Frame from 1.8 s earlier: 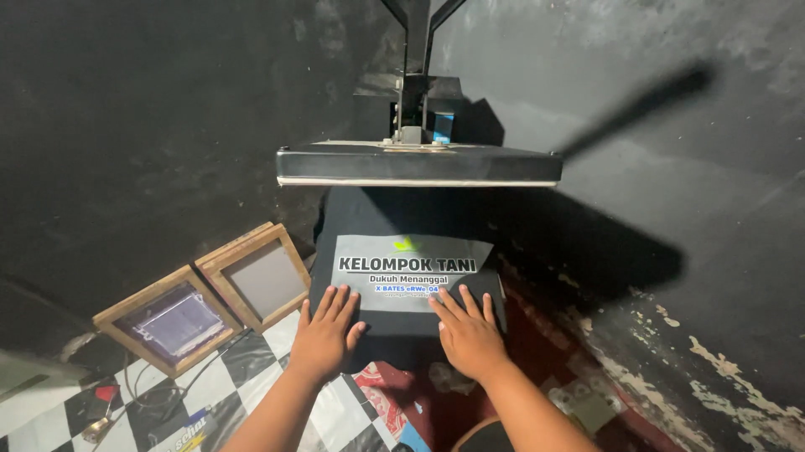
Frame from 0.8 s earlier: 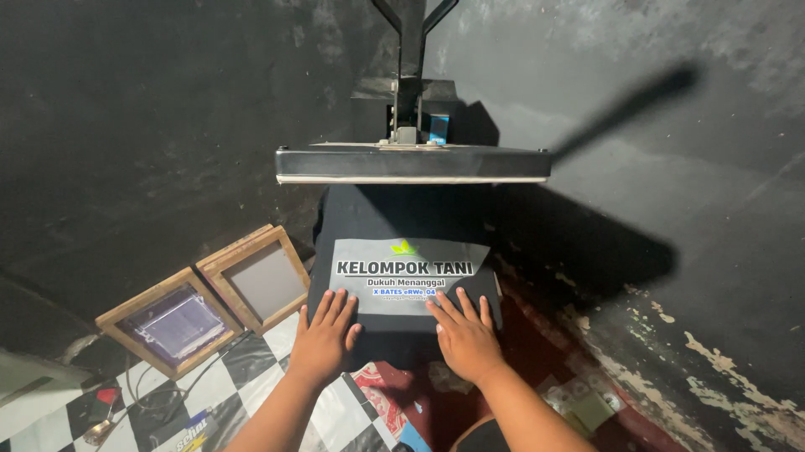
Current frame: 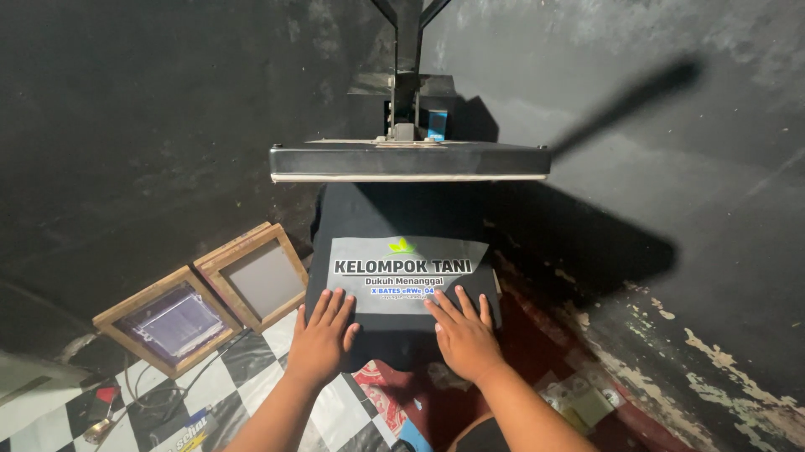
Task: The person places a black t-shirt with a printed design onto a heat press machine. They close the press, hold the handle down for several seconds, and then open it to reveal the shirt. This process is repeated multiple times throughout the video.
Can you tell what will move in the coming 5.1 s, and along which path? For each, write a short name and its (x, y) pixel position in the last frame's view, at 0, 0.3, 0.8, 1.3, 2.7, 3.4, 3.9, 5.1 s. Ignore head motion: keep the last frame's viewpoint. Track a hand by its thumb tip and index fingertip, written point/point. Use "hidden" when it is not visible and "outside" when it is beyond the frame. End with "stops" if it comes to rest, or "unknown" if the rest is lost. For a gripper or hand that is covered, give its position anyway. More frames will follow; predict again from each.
left hand: (355, 326)/(350, 298) (354, 328)/(350, 298) (354, 327)/(349, 296) (355, 326)/(346, 295) (333, 339)/(319, 305) (320, 314)/(303, 286) (309, 184)/(308, 151) (313, 183)/(311, 189)
right hand: (440, 327)/(427, 302) (439, 328)/(426, 303) (439, 327)/(426, 301) (439, 328)/(427, 299) (474, 339)/(484, 302) unknown

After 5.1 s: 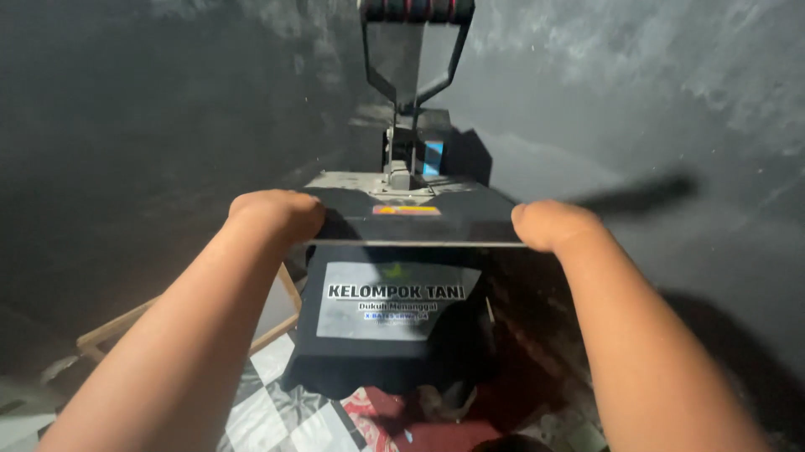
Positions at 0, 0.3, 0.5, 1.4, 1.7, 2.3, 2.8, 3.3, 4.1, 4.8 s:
black heat press lid with handle: (405, 207) (403, 241) (403, 257) (400, 274) stops
left hand: (308, 214)/(306, 219) (318, 261)/(287, 268) (316, 286)/(290, 300) (322, 319)/(297, 336) (323, 316)/(304, 302) (333, 301)/(343, 261) (357, 303)/(351, 284) (356, 302)/(349, 283) stops
right hand: (524, 207)/(533, 225) (511, 266)/(526, 291) (503, 292)/(517, 316) (497, 322)/(504, 337) (494, 326)/(492, 302) (473, 298)/(460, 255) (437, 300)/(452, 257) (435, 300)/(448, 260) (440, 303)/(439, 274) (435, 301)/(436, 271)

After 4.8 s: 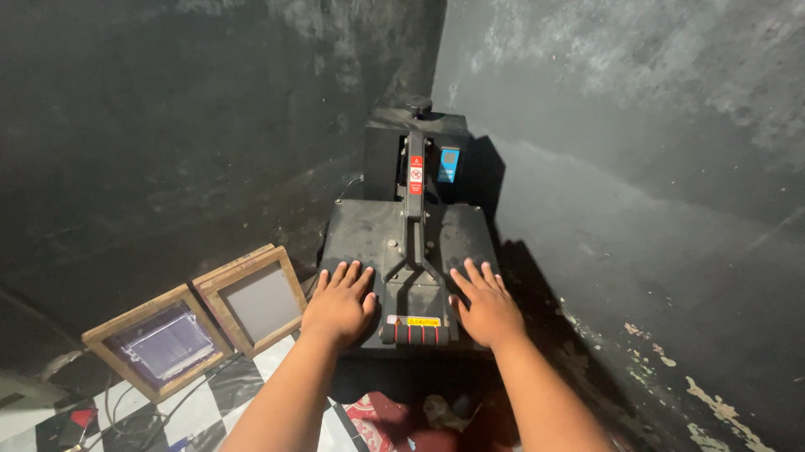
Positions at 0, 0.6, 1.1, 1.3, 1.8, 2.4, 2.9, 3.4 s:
right hand: (453, 298)/(453, 268) (454, 297)/(459, 258) (455, 296)/(457, 261) (457, 300)/(453, 271) (456, 299)/(453, 270) (459, 299)/(456, 262) (470, 325)/(474, 297) (485, 338)/(487, 300)

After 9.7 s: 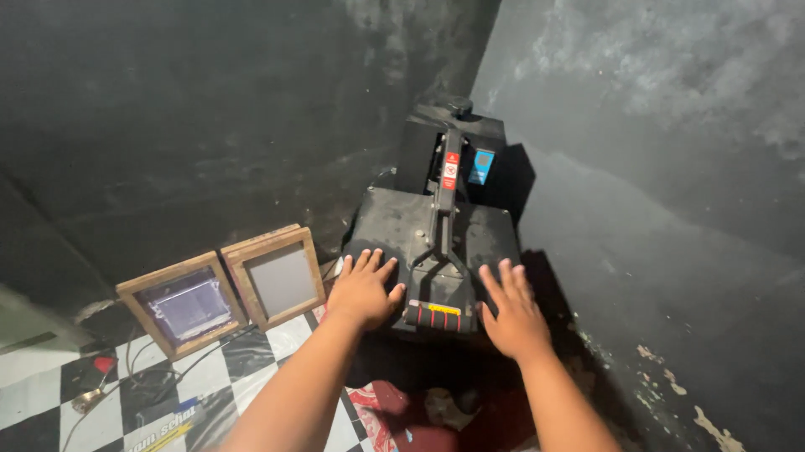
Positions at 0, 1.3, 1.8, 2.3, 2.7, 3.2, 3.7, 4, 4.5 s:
left hand: (402, 284)/(394, 262) (403, 285)/(394, 263) (403, 286)/(394, 263) (401, 284)/(391, 263) (398, 282)/(382, 261) (378, 285)/(388, 268) (371, 291)/(386, 265) (387, 289)/(384, 282) (386, 283)/(378, 282)
right hand: (484, 305)/(481, 273) (483, 306)/(480, 276) (483, 306)/(480, 276) (488, 300)/(486, 285) (407, 334)/(419, 307) (424, 328)/(430, 317) (422, 333)/(429, 311) (422, 333)/(429, 308) (436, 335)/(443, 320)

